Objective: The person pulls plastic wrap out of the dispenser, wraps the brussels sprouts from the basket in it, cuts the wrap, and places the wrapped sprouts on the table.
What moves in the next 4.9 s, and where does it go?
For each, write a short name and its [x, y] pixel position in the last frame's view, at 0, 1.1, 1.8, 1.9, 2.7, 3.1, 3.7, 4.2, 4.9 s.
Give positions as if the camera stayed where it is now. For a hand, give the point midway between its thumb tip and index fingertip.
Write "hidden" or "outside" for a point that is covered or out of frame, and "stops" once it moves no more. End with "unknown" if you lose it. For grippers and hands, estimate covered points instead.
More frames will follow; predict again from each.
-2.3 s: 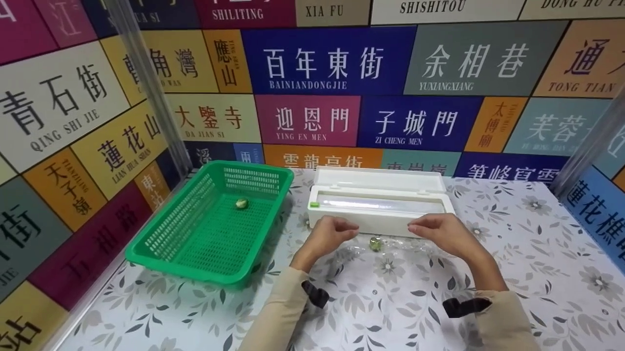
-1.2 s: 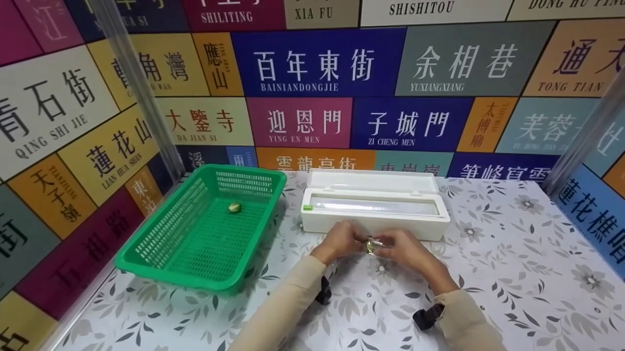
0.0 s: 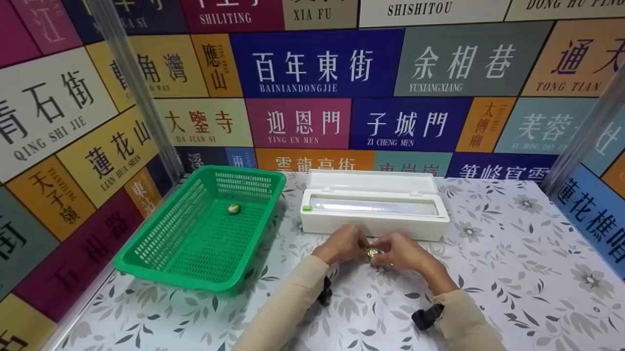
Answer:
green brussels sprout: [372, 253] [369, 247] [363, 249] [364, 249] [362, 245] stops
clear plastic wrap sheet: [373, 253] [373, 250] [367, 253] [367, 252] [362, 249] [361, 248] [359, 249] [351, 243] [357, 232]
left hand: [374, 249] [371, 247] [369, 238] stops
right hand: [377, 252] [377, 239] [370, 243] [370, 243] [371, 243] [373, 241] [366, 247] [366, 247] [369, 242]

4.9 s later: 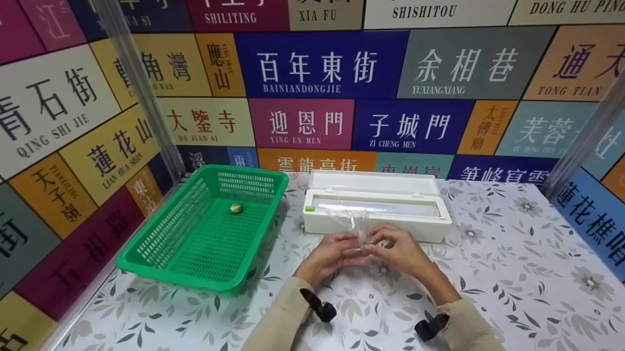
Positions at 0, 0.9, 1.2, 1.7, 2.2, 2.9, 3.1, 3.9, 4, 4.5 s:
left hand: [369, 235] [376, 245] [374, 245] [373, 249] [371, 248] [371, 243] [371, 242] stops

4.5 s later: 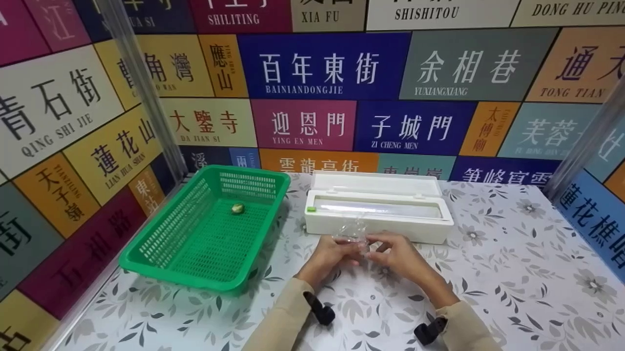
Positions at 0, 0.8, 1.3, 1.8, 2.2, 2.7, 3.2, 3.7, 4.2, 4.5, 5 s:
clear plastic wrap sheet: [357, 238] [363, 242] [365, 256] [364, 260] [364, 262] [361, 256] [361, 252] [361, 250] [363, 253] stops

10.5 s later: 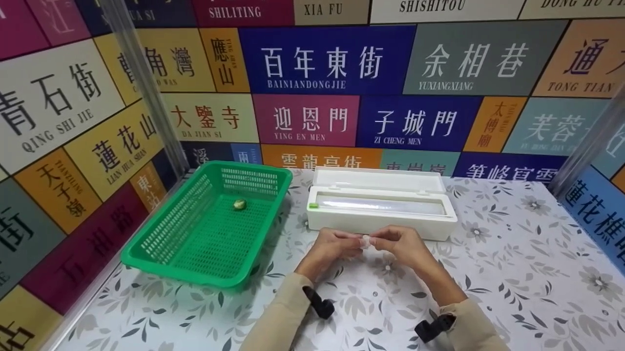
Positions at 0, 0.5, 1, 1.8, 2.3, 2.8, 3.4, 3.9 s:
right hand: [376, 234] [376, 238] [377, 236] [376, 241] [376, 245] [376, 249] [376, 236] [374, 232]

